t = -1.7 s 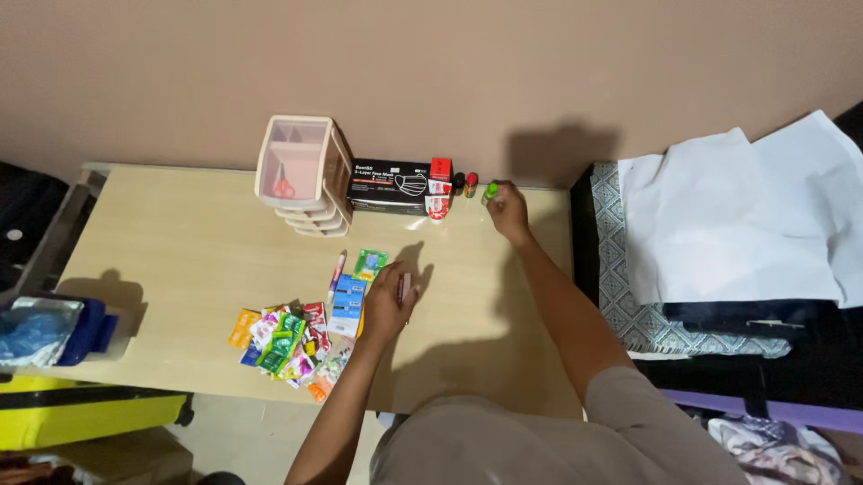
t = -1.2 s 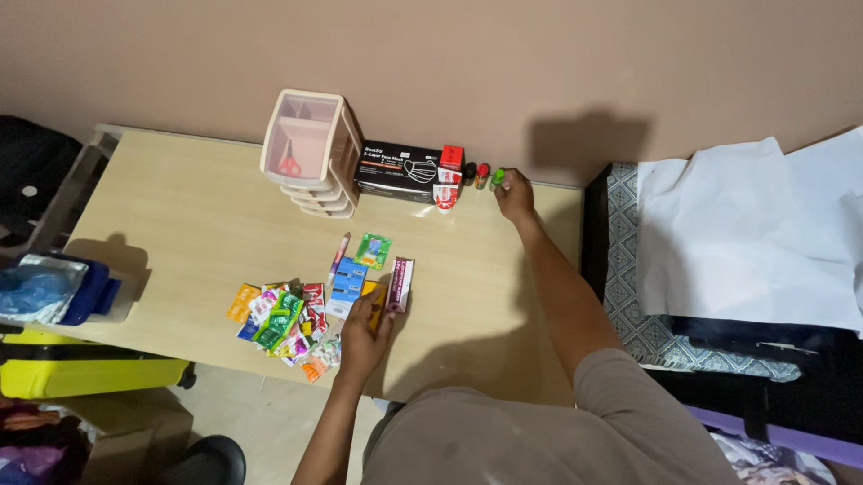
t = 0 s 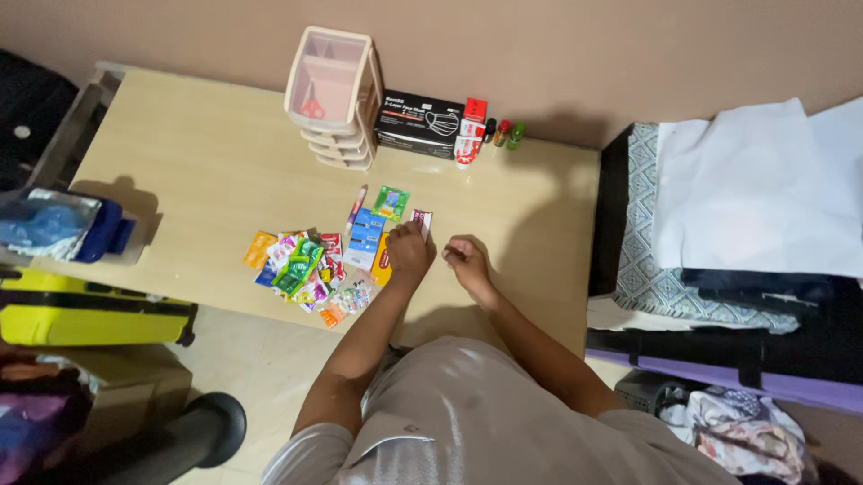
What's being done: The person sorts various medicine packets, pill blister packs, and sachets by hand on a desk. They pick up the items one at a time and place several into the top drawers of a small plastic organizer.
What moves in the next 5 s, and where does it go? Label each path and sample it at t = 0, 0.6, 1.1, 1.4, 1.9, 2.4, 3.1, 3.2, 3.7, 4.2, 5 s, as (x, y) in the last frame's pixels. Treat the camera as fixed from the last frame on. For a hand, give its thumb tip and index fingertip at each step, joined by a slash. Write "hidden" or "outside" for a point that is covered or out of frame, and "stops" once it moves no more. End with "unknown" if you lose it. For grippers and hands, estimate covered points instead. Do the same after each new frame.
white and purple medicine box: (422, 224) (472, 212) (506, 163) (501, 162) stops
yellow medicine box: (382, 260) (382, 260) (382, 260) (382, 260) (388, 254) (390, 256) (423, 256) (431, 257) (440, 253) (445, 238) (497, 185)
left hand: (429, 238)/(411, 228) (454, 223)/(429, 209) (411, 262)/(387, 246) (403, 275)/(380, 261) (406, 278)/(382, 262) (396, 278)/(373, 259) (422, 279)/(404, 261) (428, 274)/(422, 265) (428, 254)/(437, 266) (426, 255)/(434, 245) (405, 286)/(395, 261)
right hand: (445, 253)/(447, 244) (488, 232)/(501, 216) (521, 165)/(530, 154) (517, 166)/(526, 157) (512, 176)/(515, 155) (515, 174)/(530, 146) (446, 264)/(442, 240) (444, 264)/(439, 240) (468, 245)/(462, 236) (481, 232)/(469, 221) (513, 183)/(520, 173)

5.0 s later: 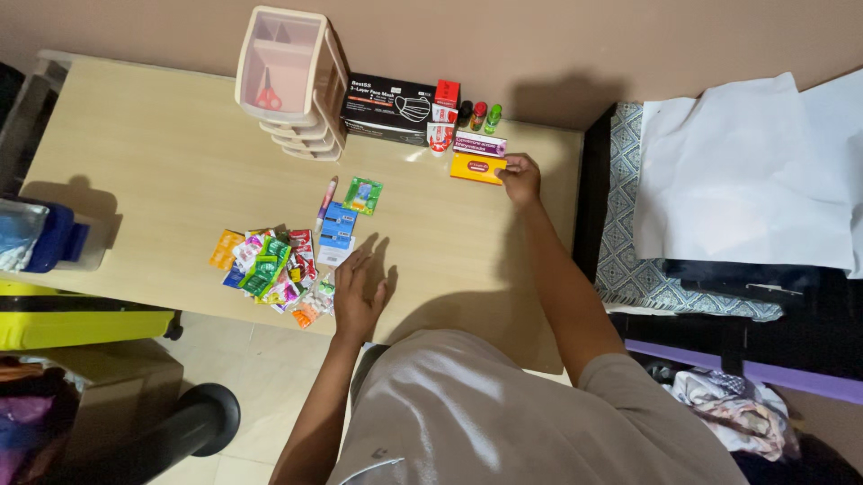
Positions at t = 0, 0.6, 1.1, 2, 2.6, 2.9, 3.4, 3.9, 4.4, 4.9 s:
green square packet: (363, 195) (363, 195) (363, 195) (363, 195) (362, 190) (367, 189) (401, 195) (425, 232) (379, 237) (347, 209)
left hand: (381, 282)/(369, 256) (377, 280)/(365, 253) (360, 266)/(340, 236) (349, 222)/(336, 207) (337, 213)/(337, 193) (336, 229)/(325, 209) (320, 247)/(310, 235) (388, 292)/(381, 286) (350, 270)/(343, 253) (260, 190)/(246, 166)
right hand: (493, 166)/(500, 155) (488, 166)/(502, 160) (496, 166)/(506, 164) (397, 248)/(399, 242) (374, 198)/(378, 177) (374, 198)/(385, 174) (412, 193)/(418, 184) (438, 226)/(439, 221) (394, 225)/(395, 223) (373, 207)/(375, 208)

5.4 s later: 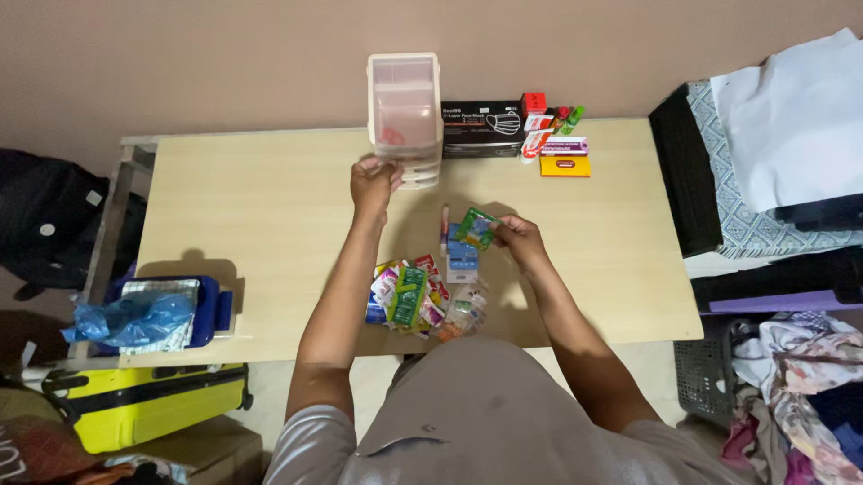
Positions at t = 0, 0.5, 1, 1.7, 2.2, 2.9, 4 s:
green square packet: (476, 229) (479, 232) (493, 238) (494, 231) (490, 229) (489, 226) (465, 192)
translucent organizer lid: (405, 102) (402, 109) (407, 97) (407, 45) (403, 24) (397, 36) (397, 36)
left hand: (390, 165)/(380, 161) (389, 156)/(394, 157) (407, 154)/(393, 110) (396, 47)/(394, 30) (380, 6)/outside (382, 134)/(356, 122) (397, 162)/(376, 151)
right hand: (493, 226)/(491, 228) (496, 228)/(494, 230) (510, 235)/(508, 236) (509, 228)/(506, 228) (506, 225)/(504, 225) (504, 222)/(501, 223) (481, 187)/(478, 189)

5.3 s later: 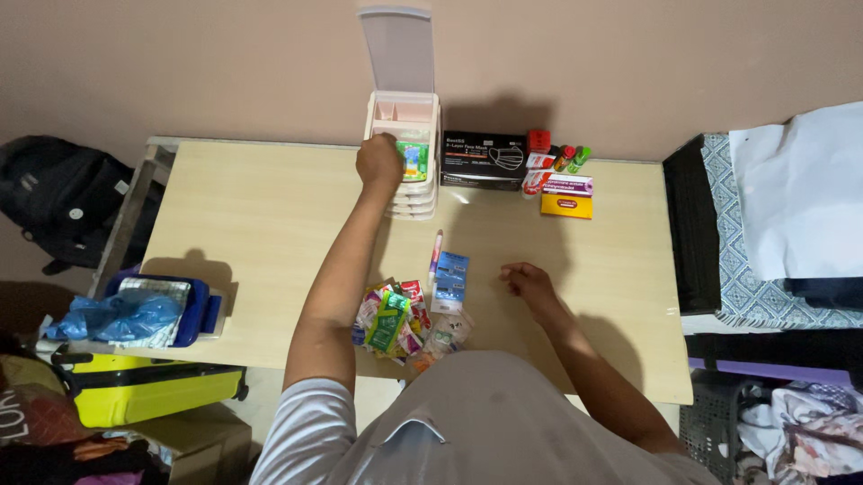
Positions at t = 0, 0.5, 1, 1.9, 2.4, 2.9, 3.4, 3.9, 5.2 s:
blue medicine packet: (453, 264) (453, 264) (454, 258) (467, 258) (475, 261) (477, 262) (477, 262) (474, 246) (417, 148)
left hand: (391, 152)/(394, 150) (357, 131)/(361, 125) (387, 221)/(387, 214) (435, 284)/(429, 271) (416, 164)/(401, 153) (404, 152)/(402, 141) (404, 156)/(403, 143) (456, 246)/(455, 236) (402, 140)/(400, 137)
right hand: (508, 273)/(504, 270) (490, 276)/(487, 273) (463, 275)/(473, 256) (467, 268)/(475, 259) (475, 275)/(481, 256) (477, 278)/(481, 256) (482, 267)/(480, 253) (488, 244)/(485, 237) (466, 292)/(469, 270)

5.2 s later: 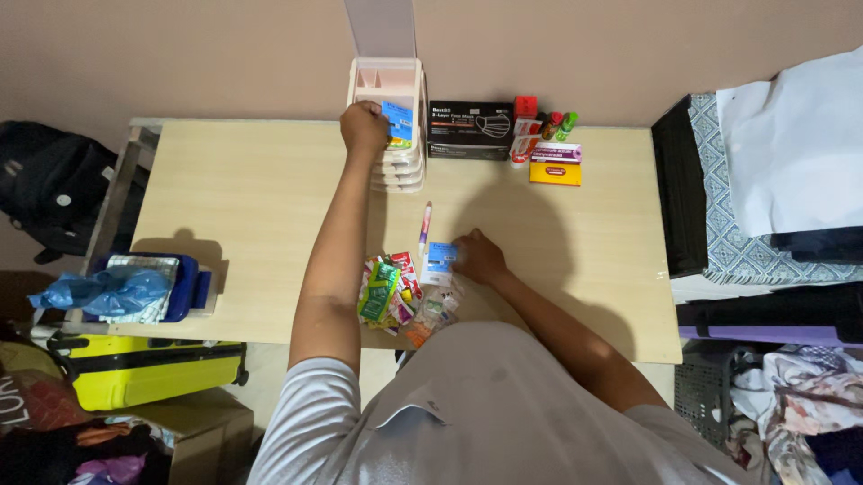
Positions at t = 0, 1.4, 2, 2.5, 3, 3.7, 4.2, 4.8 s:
blue medicine packet: (442, 257) (443, 255) (462, 243) (461, 230) (400, 150) (390, 116) (395, 114) (460, 200)
left hand: (383, 116)/(381, 113) (388, 123)/(378, 112) (430, 265)/(438, 254) (437, 245)/(433, 227) (383, 171)/(383, 164) (368, 123)/(375, 123) (373, 121)/(380, 121) (434, 215)/(436, 206)
right hand: (452, 268)/(456, 246) (450, 266)/(458, 241) (466, 259)/(475, 234) (472, 232)/(472, 222) (458, 202)/(458, 186) (485, 245)/(484, 234) (483, 244)/(483, 234) (469, 200)/(467, 191)

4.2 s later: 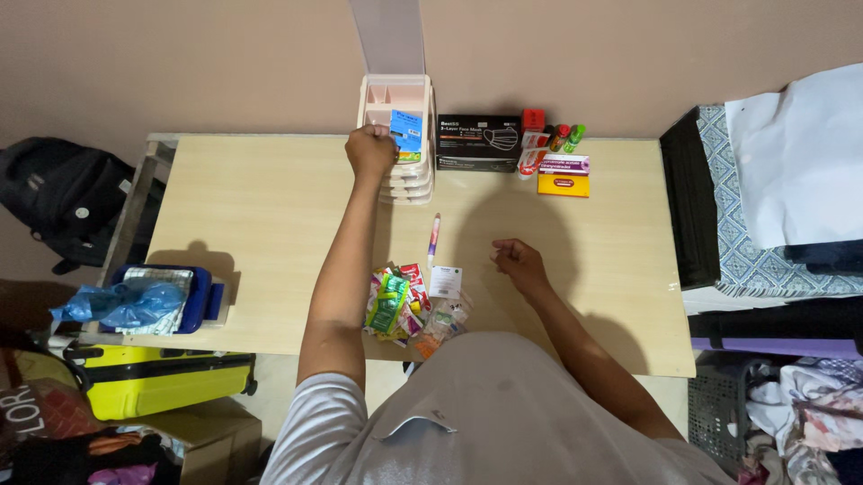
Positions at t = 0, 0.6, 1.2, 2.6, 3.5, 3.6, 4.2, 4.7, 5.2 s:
blue medicine packet: (406, 129) (471, 214) (459, 228) (491, 209) (461, 212) (455, 209) (394, 143) (404, 140) (411, 138)
left hand: (384, 137)/(391, 137) (447, 230)/(448, 221) (437, 220)/(448, 223) (486, 226)/(493, 210) (452, 233)/(445, 221) (443, 231)/(439, 217) (372, 162)/(372, 148) (384, 142)/(386, 135) (394, 137)/(395, 140)
right hand: (494, 256)/(494, 246) (481, 214)/(479, 206) (481, 213)/(469, 230) (508, 187)/(485, 189) (487, 199)/(475, 189) (474, 197)/(469, 194) (478, 177)/(474, 181) (517, 182)/(511, 187) (479, 219)/(475, 220)

